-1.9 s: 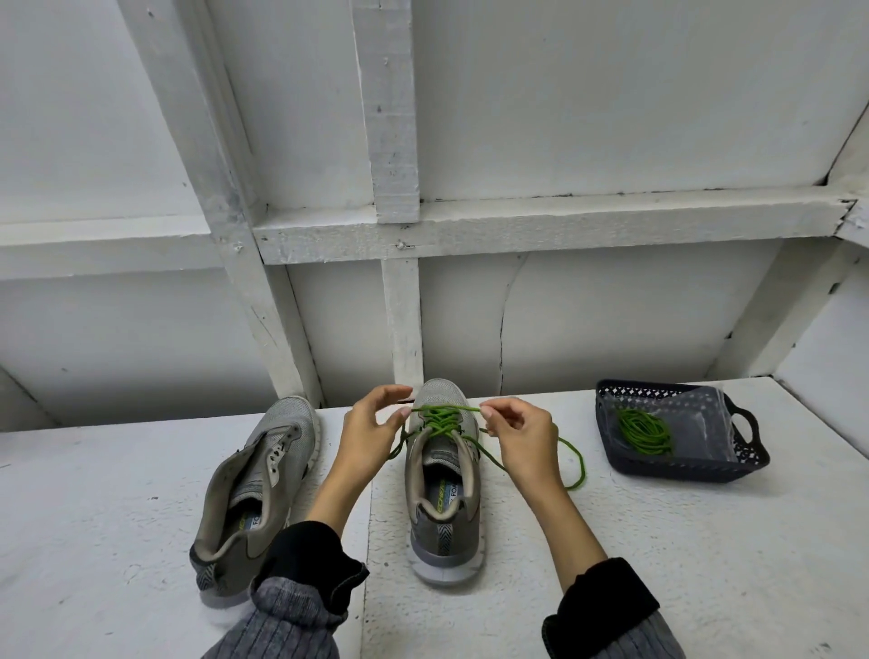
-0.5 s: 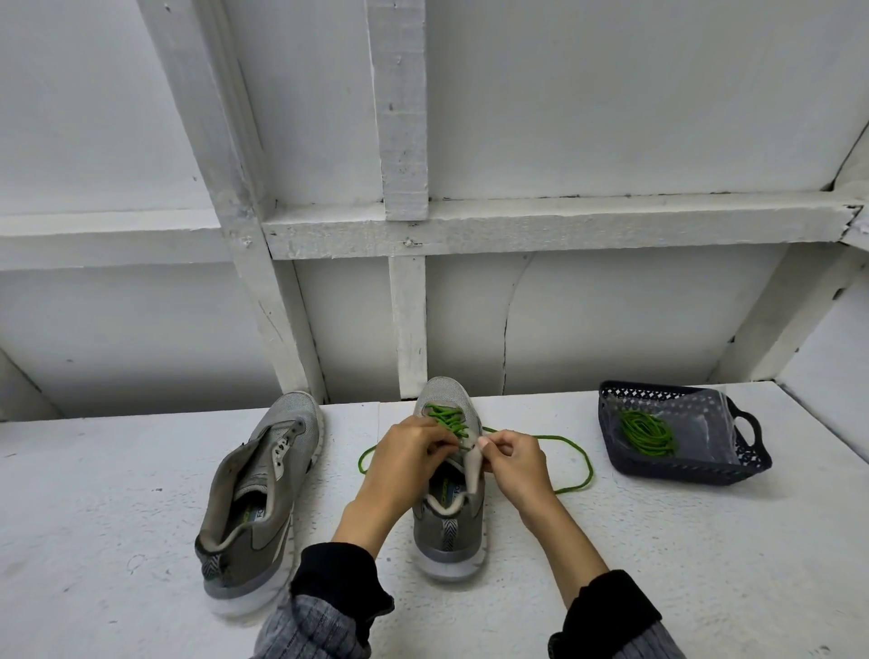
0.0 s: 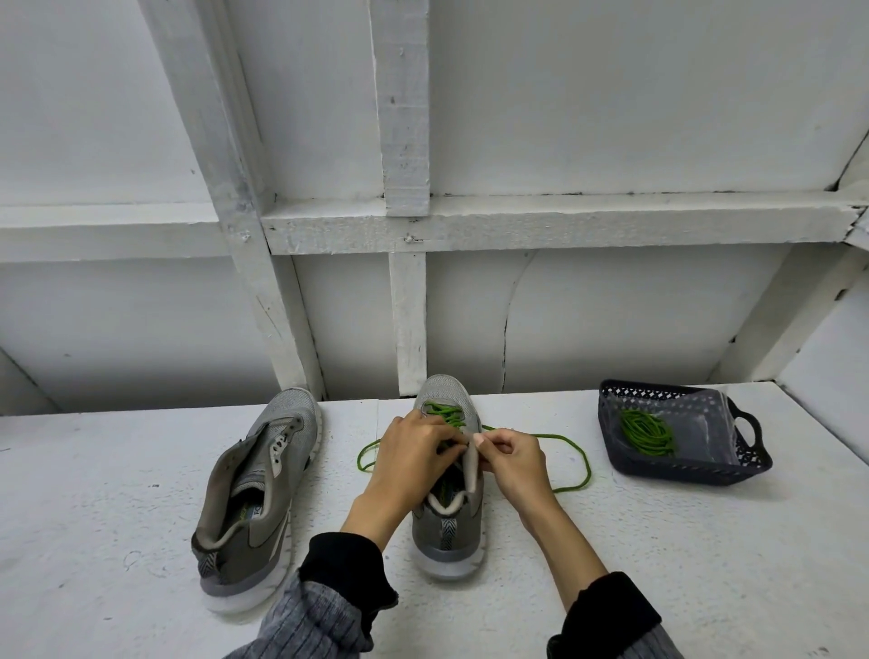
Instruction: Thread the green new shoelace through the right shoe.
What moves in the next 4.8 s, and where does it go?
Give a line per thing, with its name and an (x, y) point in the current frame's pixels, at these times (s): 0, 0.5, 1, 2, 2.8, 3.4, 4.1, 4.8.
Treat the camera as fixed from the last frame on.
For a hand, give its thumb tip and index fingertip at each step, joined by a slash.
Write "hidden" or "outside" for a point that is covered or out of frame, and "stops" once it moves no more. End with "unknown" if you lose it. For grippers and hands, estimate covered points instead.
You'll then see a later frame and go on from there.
left hand: (466, 437)/(467, 431) (435, 440)/(433, 403) (432, 434)/(421, 409) (426, 433)/(426, 421) (421, 431)/(426, 418) (430, 431)/(413, 424) (419, 444)/(424, 445) (417, 449)/(419, 446)
right hand: (475, 435)/(468, 442) (493, 419)/(485, 424) (544, 345)/(534, 353) (530, 392)/(520, 414) (506, 411)/(499, 412) (494, 394)/(490, 396) (442, 431)/(443, 427) (433, 446)/(436, 447)

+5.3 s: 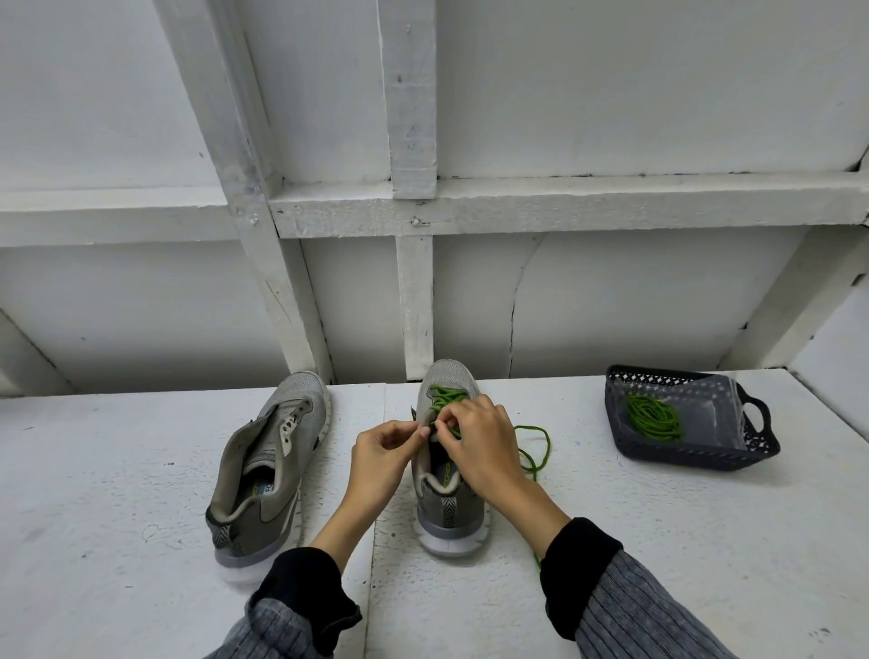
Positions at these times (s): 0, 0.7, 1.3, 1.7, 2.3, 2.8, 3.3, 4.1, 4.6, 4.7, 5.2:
green shoelace: (447, 401) (449, 406) (451, 406) (450, 406) (448, 406) (450, 407) (449, 405) (449, 424) stops
left hand: (428, 430)/(429, 428) (416, 415)/(421, 420) (405, 403)/(409, 431) (382, 375)/(378, 392) (370, 389)/(371, 403) (409, 426)/(410, 438) (421, 416)/(431, 414) (430, 403)/(433, 407) (437, 413)/(441, 413) (434, 402)/(436, 406) (434, 416)/(441, 410)
right hand: (437, 415)/(440, 420) (442, 428)/(457, 423) (451, 430)/(488, 420) (451, 430)/(486, 422) (451, 426)/(477, 418) (502, 430)/(494, 437) (486, 418)/(473, 412) (465, 411)/(457, 410) (466, 414)/(460, 412) (462, 409)/(458, 409) (465, 420)/(456, 413)

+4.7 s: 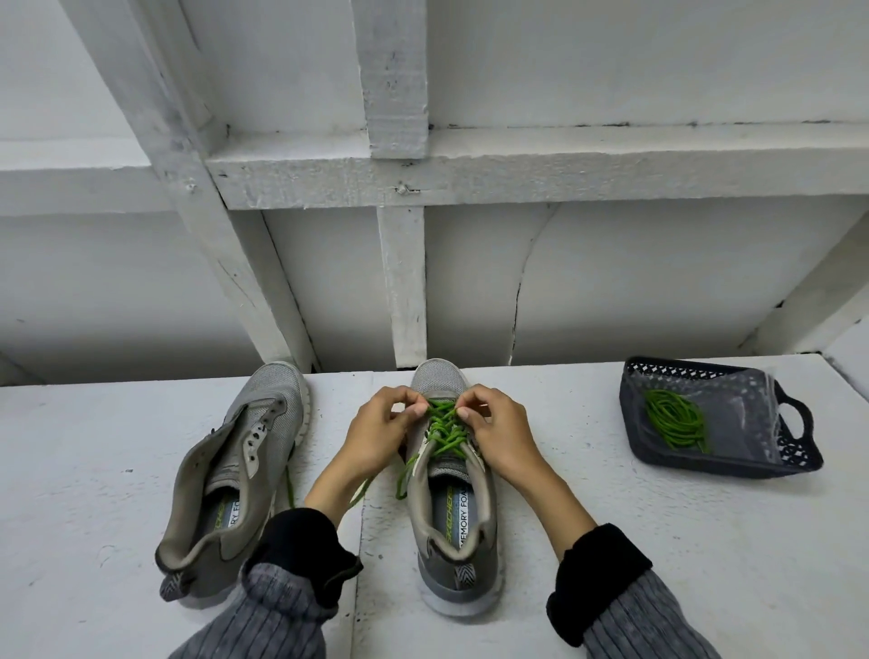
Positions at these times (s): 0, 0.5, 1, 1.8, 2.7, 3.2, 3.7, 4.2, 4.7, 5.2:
left hand: (426, 404)/(428, 410) (426, 420)/(435, 414) (423, 418)/(425, 426) (428, 420)/(427, 417) (433, 425)/(436, 429) (422, 421)/(428, 422) (414, 417)/(421, 420) (414, 402)/(421, 404) (431, 423)/(436, 417) (429, 413)/(435, 420)
right hand: (459, 411)/(454, 412) (462, 424)/(451, 417) (471, 418)/(464, 422) (456, 418)/(454, 418) (462, 418)/(457, 422) (468, 429)/(456, 425) (468, 415)/(462, 418) (464, 399)/(460, 403) (458, 426)/(455, 423) (464, 409)/(458, 416)

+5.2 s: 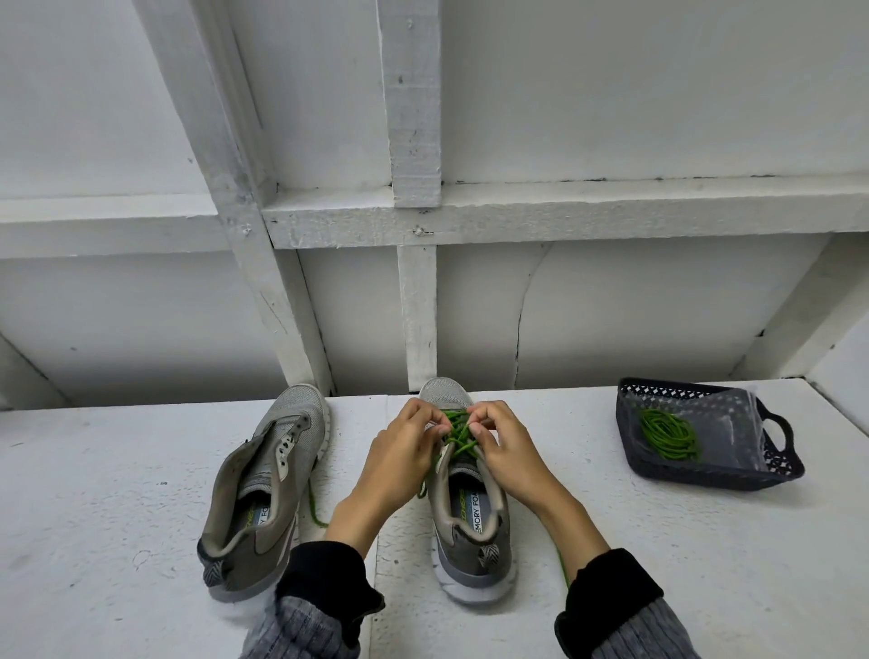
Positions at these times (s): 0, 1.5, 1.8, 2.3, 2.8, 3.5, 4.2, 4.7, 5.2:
left hand: (441, 425)/(446, 430) (425, 423)/(433, 425) (420, 421)/(429, 422) (426, 430)/(432, 433) (431, 424)/(431, 428) (427, 432)/(431, 430) (413, 429)/(429, 431) (411, 427)/(421, 434) (417, 449)/(416, 463)
right hand: (472, 422)/(467, 427) (472, 428)/(462, 428) (478, 425)/(467, 425) (471, 438)/(464, 432) (468, 429)/(463, 432) (467, 437)/(461, 435) (469, 431)/(464, 433) (474, 431)/(468, 428) (479, 435)/(479, 460)

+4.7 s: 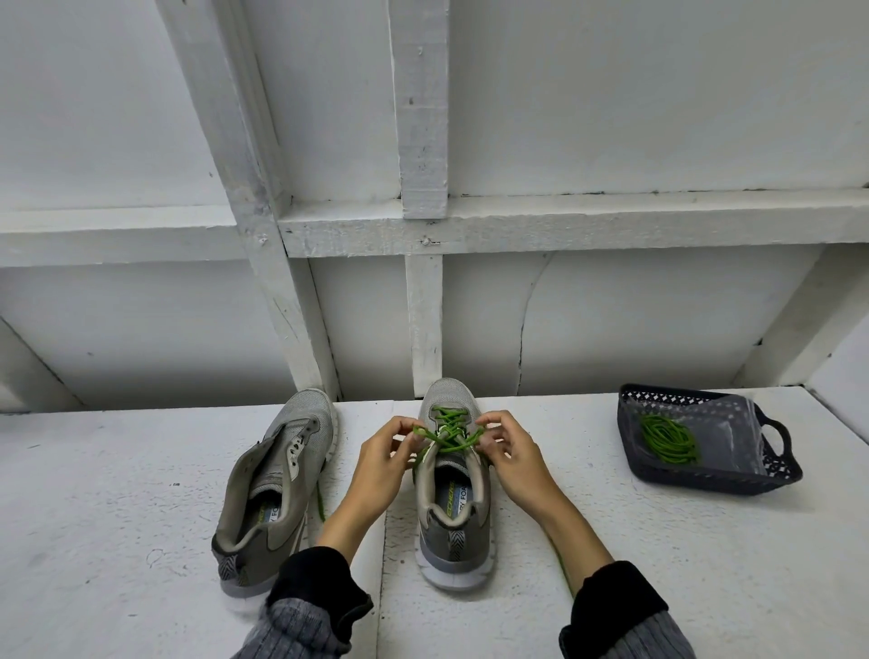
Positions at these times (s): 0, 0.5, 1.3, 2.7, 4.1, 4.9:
left hand: (417, 430)/(427, 436) (423, 450)/(422, 464) (435, 446)/(429, 446) (447, 451)/(445, 447) (445, 476)/(439, 450) (443, 449)/(440, 441)
right hand: (478, 433)/(473, 430) (483, 437)/(483, 462) (486, 438)/(484, 442) (454, 465)/(463, 440) (474, 464)/(473, 457) (477, 456)/(475, 449)

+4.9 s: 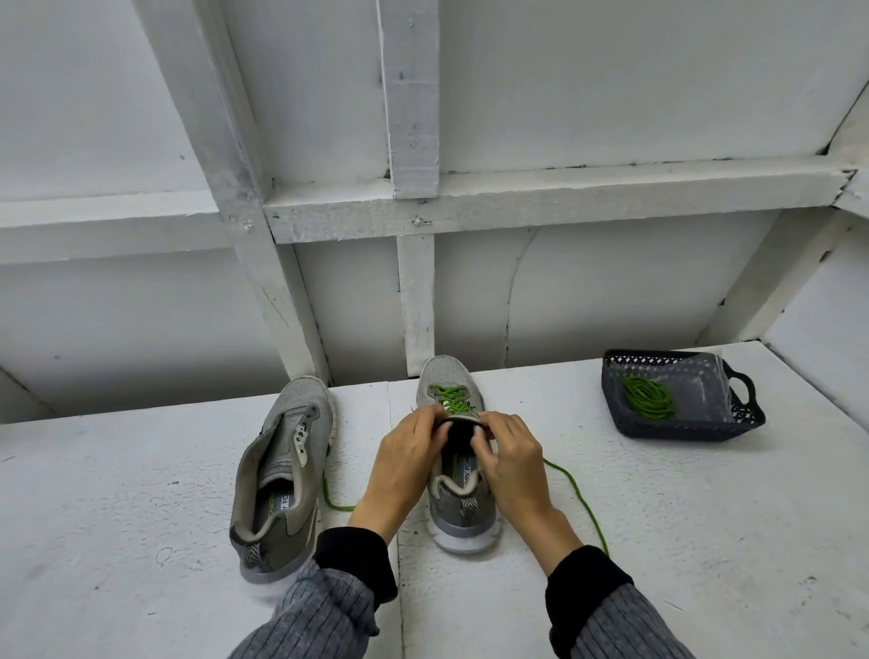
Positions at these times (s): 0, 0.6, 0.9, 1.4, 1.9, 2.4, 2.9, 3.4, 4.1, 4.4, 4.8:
left hand: (449, 424)/(444, 417) (432, 423)/(428, 430) (405, 389)/(407, 418) (392, 262)/(425, 274) (422, 264)/(419, 249) (429, 338)/(438, 332) (447, 374)/(445, 397) (420, 361)/(421, 380) (432, 369)/(431, 386) (431, 377)/(447, 398) (430, 372)/(438, 399)
right hand: (480, 428)/(478, 421) (487, 431)/(487, 417) (498, 401)/(487, 419) (530, 282)/(500, 275) (511, 249)/(510, 245) (494, 341)/(475, 379) (480, 357)/(473, 356) (479, 373)/(484, 366) (469, 411)/(468, 424) (478, 380)/(472, 377) (484, 366)/(468, 371)

